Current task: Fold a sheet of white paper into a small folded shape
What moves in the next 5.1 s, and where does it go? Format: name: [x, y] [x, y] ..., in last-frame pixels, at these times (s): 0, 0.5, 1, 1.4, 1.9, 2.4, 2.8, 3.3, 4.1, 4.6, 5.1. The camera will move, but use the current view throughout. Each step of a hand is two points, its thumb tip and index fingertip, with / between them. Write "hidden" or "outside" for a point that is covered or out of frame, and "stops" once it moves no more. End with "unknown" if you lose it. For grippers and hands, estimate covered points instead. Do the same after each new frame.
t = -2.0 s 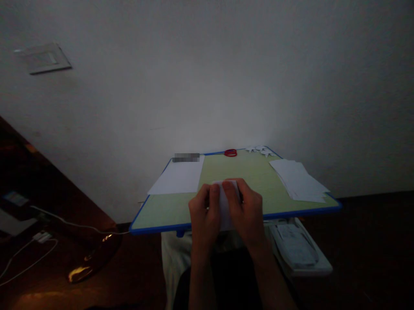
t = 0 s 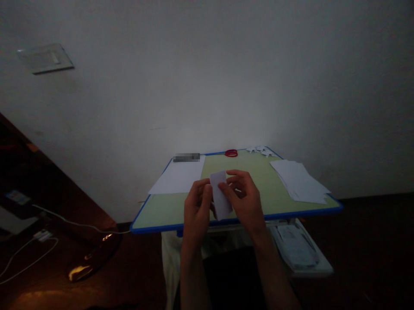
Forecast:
creased white paper sheet: [220, 195] [215, 195] [215, 188] [220, 188] [224, 186] [222, 195] [244, 197] [239, 215] [225, 196] [215, 200] [220, 199]
left hand: [212, 185]/[213, 185] [207, 184]/[208, 181] [206, 184]/[200, 180] [227, 194]/[208, 180] [225, 199]/[203, 170] [210, 200]/[215, 195] [218, 270]/[223, 211] [212, 194]/[215, 207] [228, 193]/[224, 189] [215, 182]/[217, 182] [216, 184]/[217, 185]
right hand: [220, 184]/[226, 175] [213, 204]/[214, 180] [223, 192]/[217, 183] [233, 182]/[235, 160] [222, 187]/[227, 166] [245, 188]/[236, 186] [254, 188]/[251, 184] [262, 193]/[238, 183] [229, 187]/[242, 159] [223, 194]/[212, 186] [227, 186]/[220, 180]

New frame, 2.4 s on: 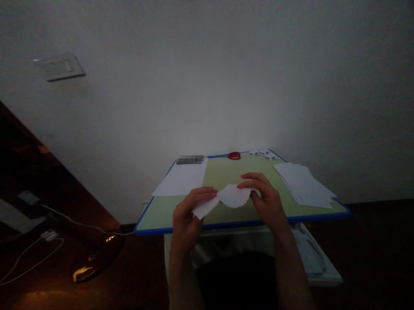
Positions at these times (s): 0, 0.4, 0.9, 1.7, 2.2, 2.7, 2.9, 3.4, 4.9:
creased white paper sheet: [224, 198] [245, 200] [241, 217] [227, 198] [217, 203] [221, 202] [213, 203] [218, 197] [215, 195]
left hand: [211, 203]/[217, 197] [219, 273]/[225, 214] [214, 197]/[216, 209] [229, 195]/[226, 192] [217, 185]/[219, 184] [218, 187]/[219, 188] [207, 184]/[213, 186] [215, 194]/[214, 180] [210, 188]/[207, 171]
right hand: [247, 190]/[238, 188] [255, 191]/[252, 187] [263, 196]/[239, 185] [230, 190]/[243, 162] [224, 197]/[214, 189] [229, 189]/[222, 182] [216, 207]/[207, 192] [225, 198]/[218, 181] [222, 197]/[212, 183]

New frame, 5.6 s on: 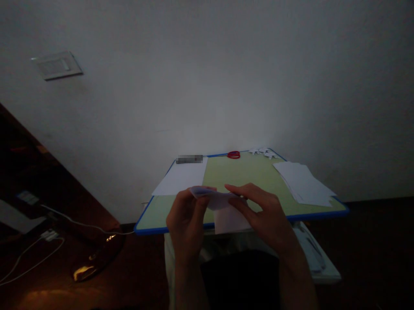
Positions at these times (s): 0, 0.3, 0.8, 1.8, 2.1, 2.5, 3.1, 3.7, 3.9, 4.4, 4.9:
creased white paper sheet: [223, 208] [222, 201] [221, 198] [203, 199] [196, 203] [195, 202] [194, 204] [196, 203] [202, 203] [202, 209] [203, 210]
left hand: [207, 194]/[204, 191] [212, 194]/[213, 190] [211, 195]/[210, 189] [203, 198]/[197, 191] [204, 200]/[190, 196] [201, 200]/[195, 193] [202, 202]/[196, 197] [198, 204]/[201, 197] [189, 204]/[199, 196] [183, 202]/[185, 198] [178, 201]/[182, 198]
right hand: [229, 200]/[221, 187] [236, 189]/[226, 183] [232, 196]/[230, 179] [227, 197]/[223, 190] [226, 201]/[224, 201] [227, 202]/[223, 197] [229, 204]/[225, 203] [230, 203]/[225, 204] [227, 207]/[225, 207] [225, 213]/[223, 214] [226, 214]/[224, 216]

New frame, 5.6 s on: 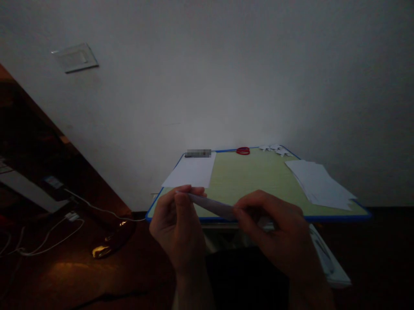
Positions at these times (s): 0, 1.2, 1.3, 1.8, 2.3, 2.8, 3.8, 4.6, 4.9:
creased white paper sheet: [211, 205] [211, 206] [211, 207] [212, 206] [211, 211] [206, 204] [226, 220] [236, 232] [236, 226]
left hand: [182, 190]/[188, 189] [181, 191]/[184, 195] [182, 192]/[185, 194] [181, 190]/[184, 194] [178, 193]/[179, 202] [197, 201]/[202, 201] [204, 189]/[213, 196] [198, 187]/[212, 192] [196, 188]/[207, 189]
right hand: [236, 210]/[238, 218] [235, 212]/[237, 220] [236, 212]/[236, 217] [235, 215]/[237, 223] [236, 217]/[238, 226] [236, 212]/[237, 220] [235, 207]/[232, 194] [233, 213]/[222, 193] [235, 215]/[229, 195]

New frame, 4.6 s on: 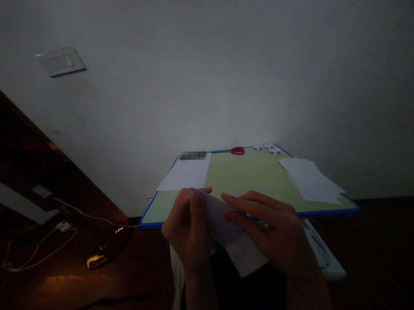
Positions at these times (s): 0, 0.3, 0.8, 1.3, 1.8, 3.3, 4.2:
creased white paper sheet: [231, 231] [231, 226] [230, 223] [232, 224] [234, 227] [235, 221] [236, 219]
left hand: [197, 194]/[210, 197] [196, 194]/[205, 195] [196, 193]/[207, 194] [192, 192]/[203, 195] [210, 194]/[210, 204] [219, 202]/[211, 203] [219, 203]/[214, 209]
right hand: [228, 215]/[218, 198] [230, 216]/[224, 199] [231, 214]/[225, 206] [234, 214]/[223, 204] [236, 208]/[229, 197] [239, 203]/[235, 194] [243, 196]/[240, 186]

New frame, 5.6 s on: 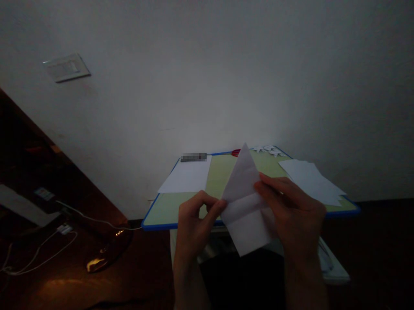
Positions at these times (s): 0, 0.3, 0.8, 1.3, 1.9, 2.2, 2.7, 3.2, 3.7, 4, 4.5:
creased white paper sheet: [246, 205] [246, 204] [247, 197] [252, 195] [271, 190] [275, 190] [259, 193] [260, 198] [259, 198] [253, 198] [258, 191]
left hand: [224, 201]/[219, 213] [222, 198]/[217, 214] [220, 203]/[218, 209] [221, 204]/[219, 203] [251, 210]/[260, 206] [256, 213]/[264, 213] [233, 199]/[232, 201] [232, 200]/[229, 205] [232, 198]/[227, 188] [230, 191]/[229, 199] [240, 190]/[236, 199]
right hand: [256, 185]/[258, 177] [255, 185]/[257, 177] [260, 181]/[265, 172] [271, 176]/[280, 171] [278, 174]/[277, 168] [277, 175]/[277, 173] [272, 171]/[275, 172] [270, 171]/[275, 173] [270, 172]/[272, 173] [264, 176]/[268, 170] [264, 170]/[264, 168]

